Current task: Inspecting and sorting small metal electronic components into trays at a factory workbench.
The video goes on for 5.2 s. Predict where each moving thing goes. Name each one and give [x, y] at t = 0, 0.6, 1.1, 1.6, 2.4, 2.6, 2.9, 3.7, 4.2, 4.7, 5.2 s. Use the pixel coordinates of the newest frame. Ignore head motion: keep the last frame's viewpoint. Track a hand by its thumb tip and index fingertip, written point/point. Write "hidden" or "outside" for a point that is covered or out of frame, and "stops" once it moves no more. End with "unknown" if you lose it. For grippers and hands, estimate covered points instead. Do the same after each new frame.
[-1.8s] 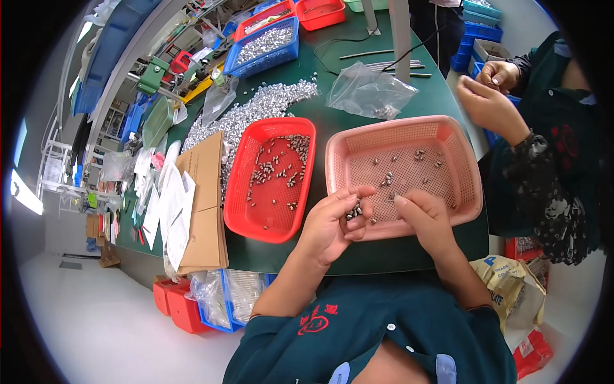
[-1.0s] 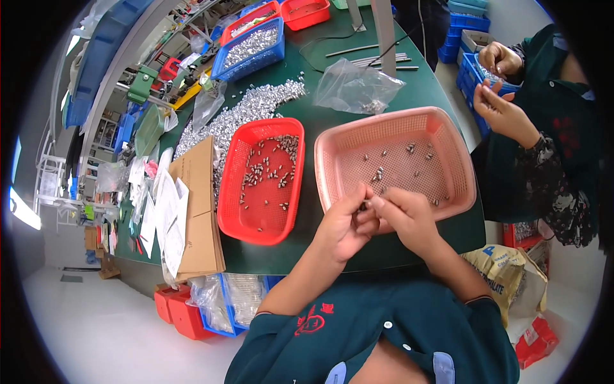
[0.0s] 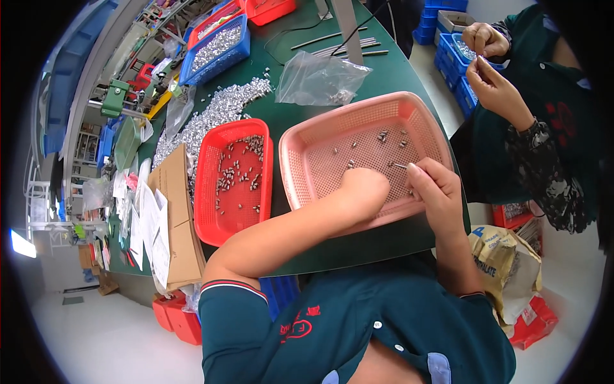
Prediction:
thin metal pin tool: [401, 165] [395, 165] [399, 164] [392, 177] [333, 187] [341, 187] [340, 190] [357, 181] [342, 192] stops
handful of small metal parts: [328, 194] [337, 188] [339, 183] [341, 178] [322, 197] [319, 202] [325, 203] [310, 208] [301, 211] [323, 209] [324, 209]
left hand: [375, 195]/[371, 194] [347, 177]/[354, 177] [375, 197]/[371, 194] [356, 164]/[361, 172] [320, 185]/[325, 183] [322, 185]/[327, 182] [327, 186]/[335, 187] [255, 179]/[275, 191] [297, 188]/[311, 185] [321, 190]/[328, 188] [325, 192]/[330, 190]
right hand: [412, 169]/[409, 181] [407, 168]/[402, 181] [412, 168]/[408, 182] [402, 179]/[399, 193] [346, 191]/[352, 200] [348, 191]/[354, 198] [349, 192]/[358, 198] [366, 180]/[370, 197] [349, 194]/[355, 209] [349, 193]/[357, 204] [349, 196]/[363, 204]

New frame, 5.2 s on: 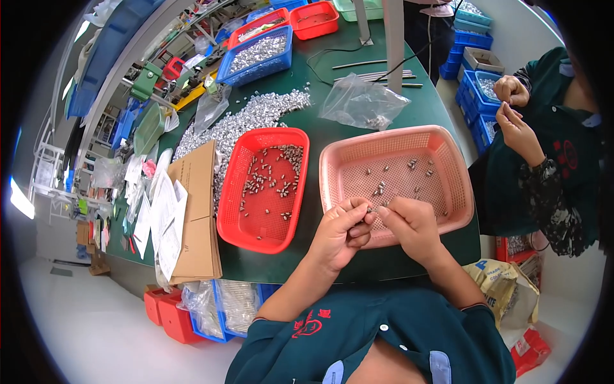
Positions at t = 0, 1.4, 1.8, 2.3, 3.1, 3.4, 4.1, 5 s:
handful of small metal parts: [358, 222] [329, 220] [355, 222] [357, 221] hidden hidden [357, 227] [361, 229]
left hand: [361, 206]/[365, 205] [327, 202]/[337, 201] [354, 203]/[363, 205] [358, 205]/[367, 202] [366, 210]/[368, 212] [370, 210]/[373, 208] [354, 201]/[367, 210] [363, 197]/[367, 212]

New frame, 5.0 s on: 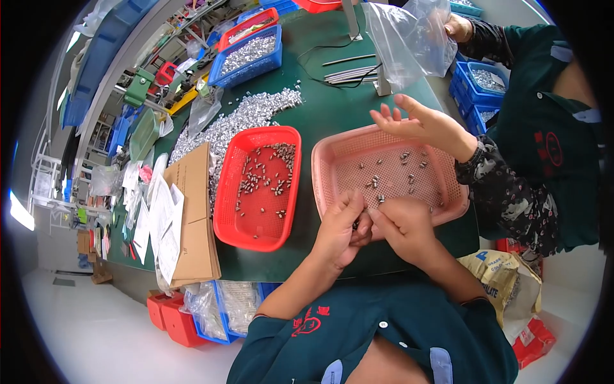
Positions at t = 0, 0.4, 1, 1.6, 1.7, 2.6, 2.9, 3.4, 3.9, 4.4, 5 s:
thin metal pin tool: [369, 209] [375, 204] [391, 198] [373, 207] [372, 207] [373, 206] [373, 207] [379, 201] [372, 204] stops
handful of small metal parts: [356, 224] hidden hidden [332, 220] [343, 219] [364, 212] [359, 215] [351, 219] [343, 223] [347, 222] [353, 217]
left hand: [356, 191]/[362, 206] [363, 199]/[365, 203] [300, 194]/[303, 195] [332, 198]/[343, 193] [343, 199]/[355, 195] [359, 202]/[362, 203] [364, 205]/[364, 204] [357, 204]/[358, 204] [350, 201]/[358, 197] stops
right hand: [378, 210]/[386, 217] [383, 205]/[383, 215] [398, 198]/[401, 214] [380, 209]/[383, 222] [381, 208]/[383, 221] [380, 207]/[385, 217] [379, 209]/[383, 217] [386, 204]/[390, 219] [382, 205]/[390, 221] [381, 203]/[389, 219] [380, 202]/[387, 217]

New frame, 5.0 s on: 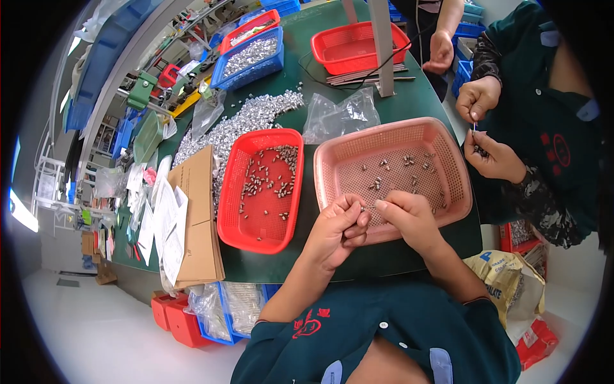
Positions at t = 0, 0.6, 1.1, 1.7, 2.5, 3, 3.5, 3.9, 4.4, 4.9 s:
thin metal pin tool: [370, 206] [372, 215] [374, 210] [403, 188] [376, 206] [371, 208] [372, 212] [383, 202] [377, 203] [384, 199]
handful of small metal parts: [354, 220] [356, 223] [358, 225] [351, 222] [341, 217] [357, 220] [343, 213] [332, 209] [320, 203] [366, 217]
left hand: [355, 203]/[360, 203] [366, 210]/[367, 211] [362, 204]/[368, 215] [348, 209]/[351, 216] [337, 197]/[349, 199] [357, 205]/[365, 203] [365, 209]/[367, 209] [345, 207]/[345, 205] [299, 185]/[317, 186] [363, 200]/[372, 197]
right hand: [381, 205]/[388, 219] [377, 215]/[386, 221] [382, 208]/[387, 222] [402, 195]/[409, 212] [384, 206]/[387, 221] [380, 207]/[385, 218] [381, 211]/[388, 218] [387, 204]/[394, 218] [384, 203]/[389, 218] [391, 199]/[393, 212]

